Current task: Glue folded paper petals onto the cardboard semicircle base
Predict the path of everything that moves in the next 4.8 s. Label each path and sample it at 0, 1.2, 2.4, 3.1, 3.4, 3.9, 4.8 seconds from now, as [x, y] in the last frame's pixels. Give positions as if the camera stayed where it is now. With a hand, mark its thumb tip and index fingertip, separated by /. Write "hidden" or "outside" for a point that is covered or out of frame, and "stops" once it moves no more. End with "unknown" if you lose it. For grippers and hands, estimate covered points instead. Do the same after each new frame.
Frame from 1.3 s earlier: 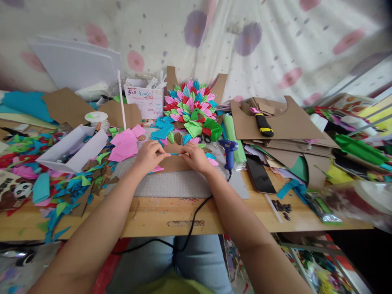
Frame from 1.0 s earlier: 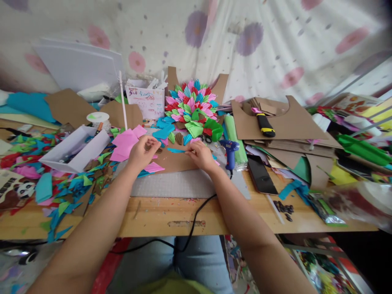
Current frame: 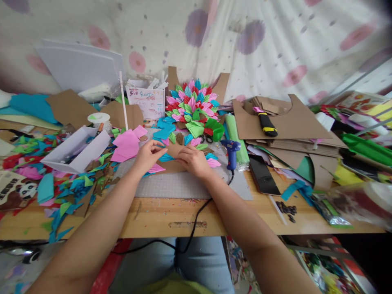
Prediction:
blue folded paper petal: [167, 158] [167, 150] [167, 151] [161, 157] [157, 160] stops
left hand: [169, 149]/[164, 147] [171, 151]/[167, 146] [170, 150]/[168, 144] [145, 137]/[142, 135] [145, 138]/[143, 135] [147, 138]/[144, 136] [143, 139]/[141, 137]

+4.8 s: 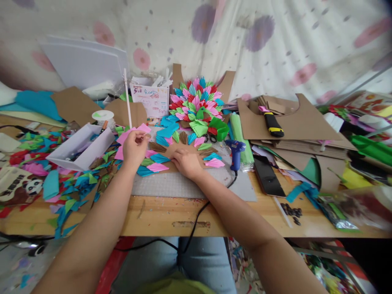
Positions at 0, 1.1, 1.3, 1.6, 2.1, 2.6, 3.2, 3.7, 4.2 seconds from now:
blue folded paper petal: [160, 158] [164, 156] [163, 156] [163, 156] [160, 151] [147, 143] [150, 144] stops
blue hot glue gun: [235, 150] [235, 150] [235, 150] [235, 150] [238, 146] [193, 144] [189, 152] stops
left hand: [147, 138]/[145, 135] [168, 159]/[167, 159] [169, 159]/[168, 159] [169, 159]/[167, 159] [166, 151]/[164, 152] [154, 140]/[152, 141] [157, 141]/[156, 143] stops
right hand: [172, 158]/[171, 158] [173, 159]/[171, 158] [179, 156]/[179, 156] [230, 133]/[229, 133] [232, 148]/[237, 153] [191, 149]/[193, 151] [188, 156]/[193, 159] stops

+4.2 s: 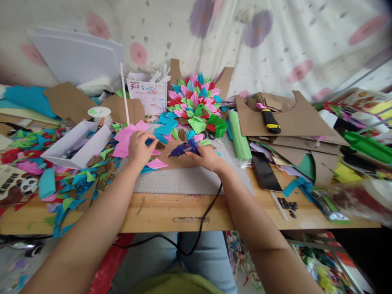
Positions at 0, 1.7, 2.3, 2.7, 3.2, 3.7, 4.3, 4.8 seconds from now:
blue folded paper petal: [149, 142] [152, 144] [157, 147] [161, 151] [161, 152] [158, 155] stops
blue hot glue gun: [186, 148] hidden [234, 145] [233, 149] stops
left hand: [157, 139]/[155, 141] [159, 141]/[157, 143] [165, 145]/[162, 147] [166, 152]/[166, 152] [166, 151]/[165, 151] [152, 138]/[152, 140] [159, 149]/[159, 150] [150, 145]/[149, 147]

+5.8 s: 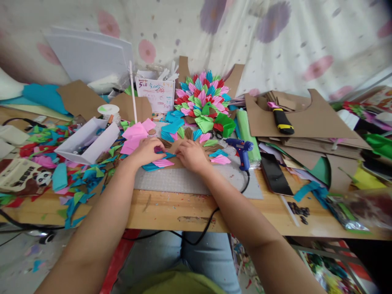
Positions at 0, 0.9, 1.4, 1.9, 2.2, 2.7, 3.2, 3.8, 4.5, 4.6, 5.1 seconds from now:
left hand: [166, 155]/[164, 152] [162, 146]/[161, 147] [152, 140]/[152, 141] [152, 139]/[152, 141] [153, 139]/[152, 140] [153, 140]/[153, 141] [151, 137]/[151, 138] [151, 136]/[151, 137] stops
right hand: [178, 154]/[176, 154] [176, 154]/[177, 154] [176, 154]/[177, 154] [176, 154]/[177, 155] [177, 153]/[177, 154] [177, 154]/[177, 154] [183, 147]/[181, 148] [203, 137]/[200, 142] [205, 136]/[204, 128] [199, 130]/[200, 126] [197, 128]/[199, 128]

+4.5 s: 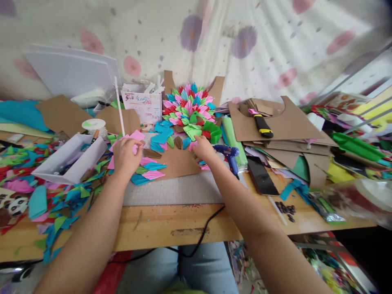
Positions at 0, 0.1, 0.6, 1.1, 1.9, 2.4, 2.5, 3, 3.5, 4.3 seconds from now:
light green paper petal: [193, 131] [193, 131] [192, 131] [173, 158] [177, 161] stops
left hand: [140, 146]/[141, 146] [140, 147]/[141, 146] [139, 148]/[140, 148] [160, 158]/[161, 158] [171, 165]/[172, 165] [171, 165]/[172, 163] [172, 165]/[173, 162] [172, 162]/[173, 161] stops
right hand: [195, 145]/[193, 137] [188, 140]/[189, 135] [186, 137]/[188, 137] [184, 165]/[180, 167] [183, 161]/[182, 160] [183, 164]/[179, 157] [183, 164]/[179, 157] [183, 162]/[180, 161] stops

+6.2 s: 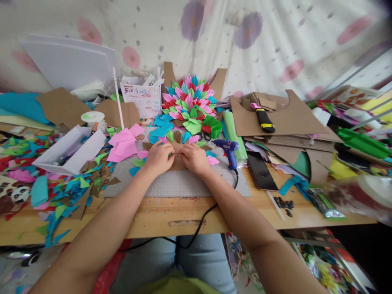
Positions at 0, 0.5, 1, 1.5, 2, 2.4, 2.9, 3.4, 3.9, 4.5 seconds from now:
light green paper petal: [171, 154] [170, 153] [176, 153] [173, 148] [170, 153] [166, 152] [170, 145] [171, 147] [161, 152] [158, 153]
left hand: [173, 154]/[176, 156] [176, 153]/[174, 154] [172, 152]/[171, 154] [166, 145]/[161, 138] [170, 148]/[168, 143] [171, 148]/[170, 144] [169, 146]/[164, 137] [164, 143]/[160, 135] [142, 136]/[137, 130] [143, 139]/[142, 132]
right hand: [180, 154]/[178, 154] [183, 153]/[182, 155] [183, 153]/[183, 154] [184, 150]/[185, 152] [178, 155]/[177, 155] [175, 158]/[174, 159] [179, 152]/[180, 153] [180, 153]/[180, 155] [173, 155]/[173, 156] [170, 154]/[168, 154]

